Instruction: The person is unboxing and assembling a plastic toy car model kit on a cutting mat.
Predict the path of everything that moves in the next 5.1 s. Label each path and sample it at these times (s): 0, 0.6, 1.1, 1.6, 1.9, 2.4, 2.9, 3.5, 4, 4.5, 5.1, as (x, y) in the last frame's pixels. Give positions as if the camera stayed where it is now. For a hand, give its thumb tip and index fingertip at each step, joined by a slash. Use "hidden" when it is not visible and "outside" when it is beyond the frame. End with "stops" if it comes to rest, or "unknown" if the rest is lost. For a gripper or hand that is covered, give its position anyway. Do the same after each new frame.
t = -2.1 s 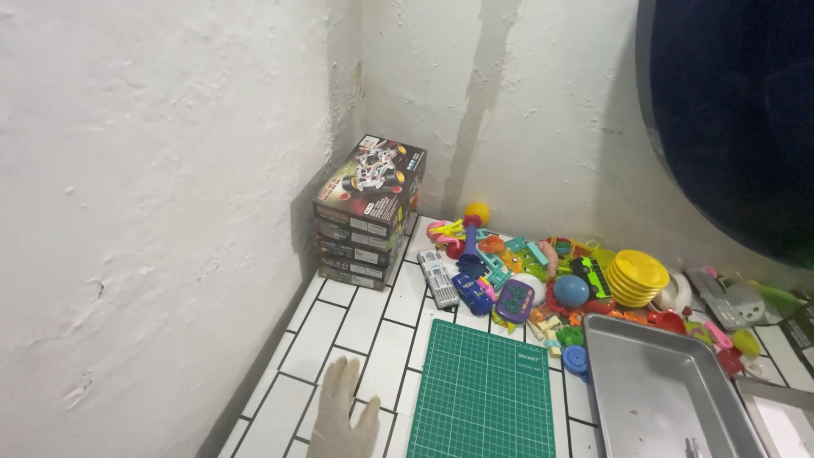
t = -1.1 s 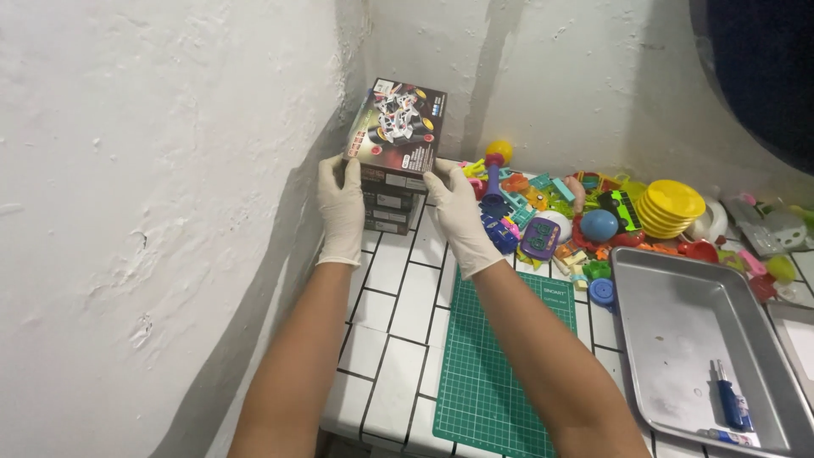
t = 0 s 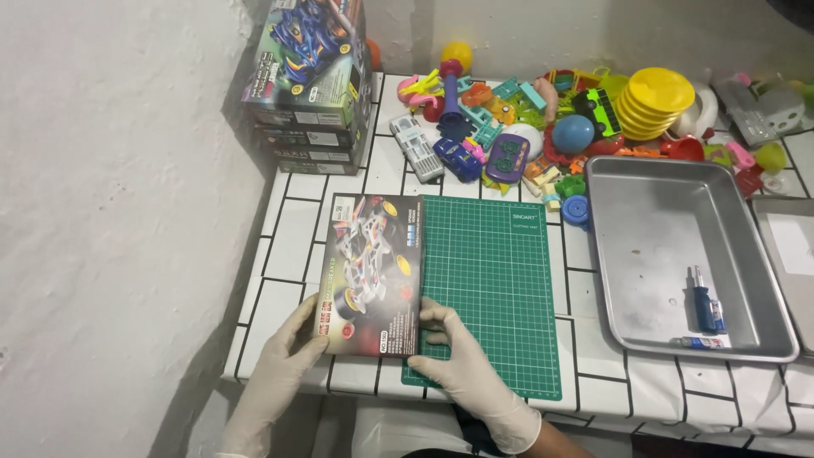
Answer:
printed model kit box lid: (370, 275) (364, 273) (364, 266) (303, 242) (296, 244) (316, 244) (318, 241) (320, 240) (320, 245) (342, 269) (327, 262)
gray cardboard box base: hidden hidden (374, 344) (418, 273) (559, 236) (685, 206) (668, 177) (668, 154) (710, 161) (760, 188) (444, 256)
black car chassis: hidden hidden hidden (396, 297) (524, 266) (641, 229) (613, 218) (610, 234) stops
red car body shell: hidden hidden hidden (433, 292) (572, 266) (690, 235) (641, 233) (657, 240) stops
sticker sheet: hidden hidden hidden hidden hidden hidden (678, 192) (622, 195) stops
small wheels and motor parts: hidden hidden hidden (436, 247) (579, 211) (693, 193) (642, 169) hidden hidden (645, 221) (645, 221)
left hand: (328, 336)/(319, 293) (346, 346)/(315, 286) (346, 343)/(309, 289) (315, 328)/(292, 299) (302, 336)/(275, 303) (306, 331)/(288, 312) (308, 331)/(293, 315) (312, 328)/(297, 316) (321, 323)/(307, 316) (353, 345)/(360, 360) (380, 383)/(339, 293)
right hand: (411, 360)/(420, 323) (433, 326)/(431, 293) (420, 316)/(428, 323) (476, 294)/(469, 267) (641, 274)/(622, 241) (762, 242)/(746, 216) (715, 209)/(727, 179) (673, 225)/(689, 182) (715, 233)/(734, 198) (757, 250)/outside (501, 304)/(509, 273)

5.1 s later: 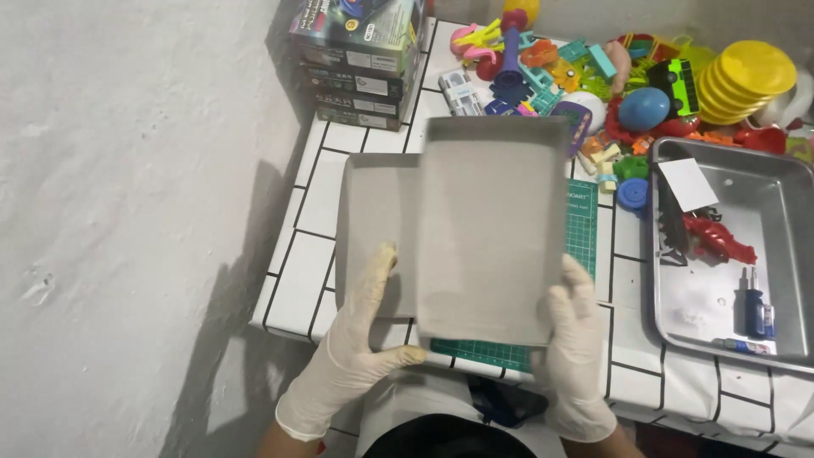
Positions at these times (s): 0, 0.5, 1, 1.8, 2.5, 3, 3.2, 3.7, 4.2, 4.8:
printed model kit box lid: (379, 223) (389, 242) (389, 227) (394, 220) stops
gray cardboard box base: (491, 229) (396, 238) (396, 224) stops
black car chassis: (672, 223) (672, 223) (672, 223) (672, 223) (672, 223) (676, 217) (685, 213) (704, 219) (708, 244) (522, 256)
left hand: (425, 354)/(389, 257) (377, 338)/(347, 246) (366, 303)/(338, 229) (355, 278)/(344, 239) (466, 311)/(462, 267) (456, 300)/(454, 263) (453, 295)/(453, 258) (453, 293)/(454, 259) (514, 319)/(517, 283) (507, 312)/(512, 271)
right hand: (556, 288)/(564, 255) (436, 324)/(443, 253) (423, 307)/(444, 242) (451, 326)/(449, 286) (662, 266)/(683, 244) (665, 260)/(664, 250) (696, 257)/(693, 249) (750, 253)/(748, 252) (803, 297)/(805, 292) (553, 309)/(545, 297)

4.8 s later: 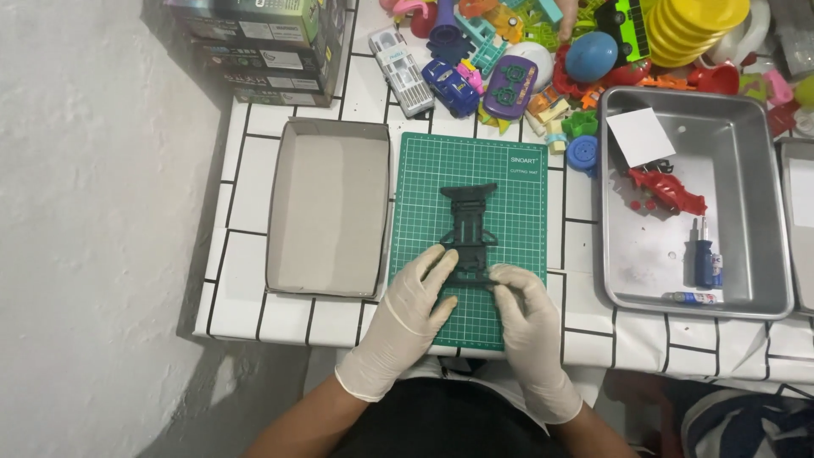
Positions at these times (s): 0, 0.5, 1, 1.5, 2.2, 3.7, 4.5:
black car chassis: (468, 235) (451, 244) (452, 251) stops
left hand: (455, 297)/(456, 255) (438, 293)/(437, 265) (453, 301)/(441, 246) (454, 298)/(447, 250) stops
right hand: (501, 288)/(493, 277) (486, 294)/(482, 285) (489, 301)/(489, 288) (500, 217)/(522, 188) (526, 222)/(565, 184) (529, 226)/(547, 193) (529, 227)/(539, 197)

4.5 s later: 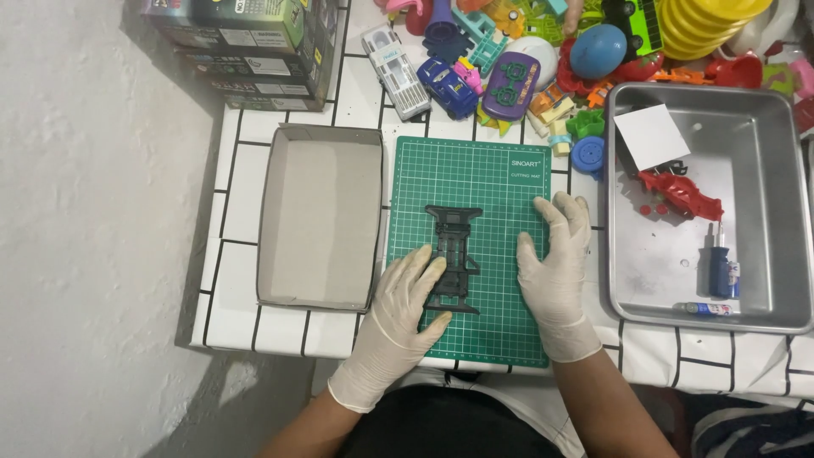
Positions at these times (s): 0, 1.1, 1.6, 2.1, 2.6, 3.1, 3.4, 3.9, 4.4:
red car body shell: (680, 195) (680, 195) (680, 195) (680, 195) (680, 195) (676, 195) (700, 193) (656, 232) (641, 240)
sticker sheet: (651, 136) (651, 136) (664, 132) (761, 158) (751, 167) stops
left hand: (449, 310)/(443, 263) (451, 312)/(444, 264) (451, 315)/(445, 268) (428, 302)/(440, 305) (439, 305)/(448, 285) (444, 308)/(447, 281) stops
right hand: (528, 235)/(538, 204) (586, 218)/(588, 198) (658, 202)/(663, 156) (765, 188)/(790, 172) (755, 204)/(770, 169) (674, 218)/(687, 201) (697, 209)/(697, 205) (687, 226)/(672, 221) (669, 250)/(658, 221)

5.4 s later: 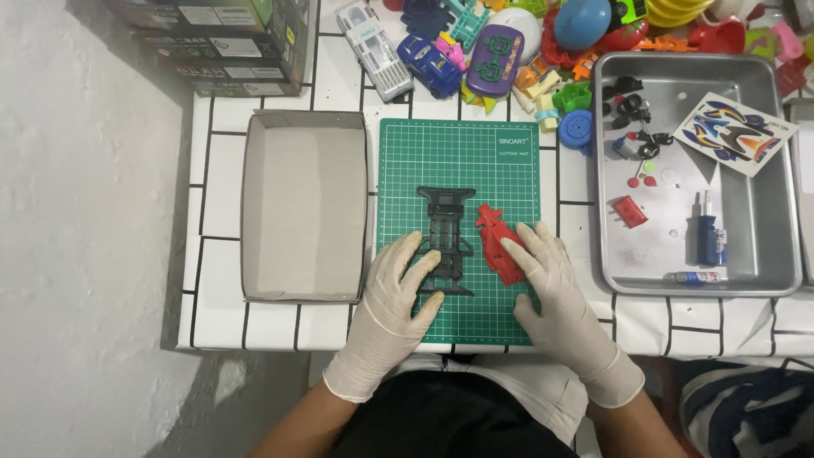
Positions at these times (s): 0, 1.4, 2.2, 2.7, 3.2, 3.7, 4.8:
red car body shell: (500, 244) (488, 255) (488, 256) (493, 252) (486, 227) (490, 233) (484, 264)
right hand: (523, 298)/(501, 240) (487, 301)/(492, 248) (491, 302)/(494, 249) (496, 295)/(499, 244) (492, 268)/(496, 223) (495, 274)/(496, 226) (491, 307)/(485, 254)

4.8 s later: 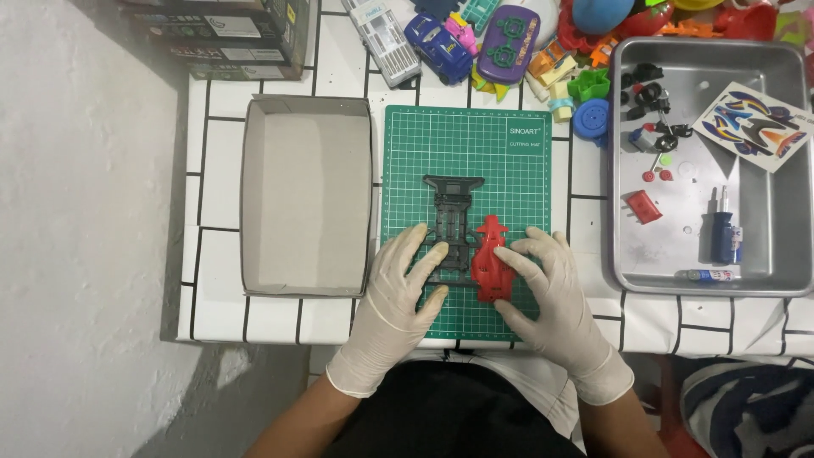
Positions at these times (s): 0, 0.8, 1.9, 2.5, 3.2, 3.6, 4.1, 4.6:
red car body shell: (492, 260) (495, 255) (498, 228) (499, 232) (495, 250) (495, 248) (499, 239) (494, 222)
right hand: (498, 303)/(494, 249) (501, 297)/(495, 252) (499, 270)/(502, 219) (497, 275)/(504, 221) (496, 295)/(495, 236) (496, 292)/(496, 236) (499, 283)/(501, 232) (495, 262)/(499, 215)

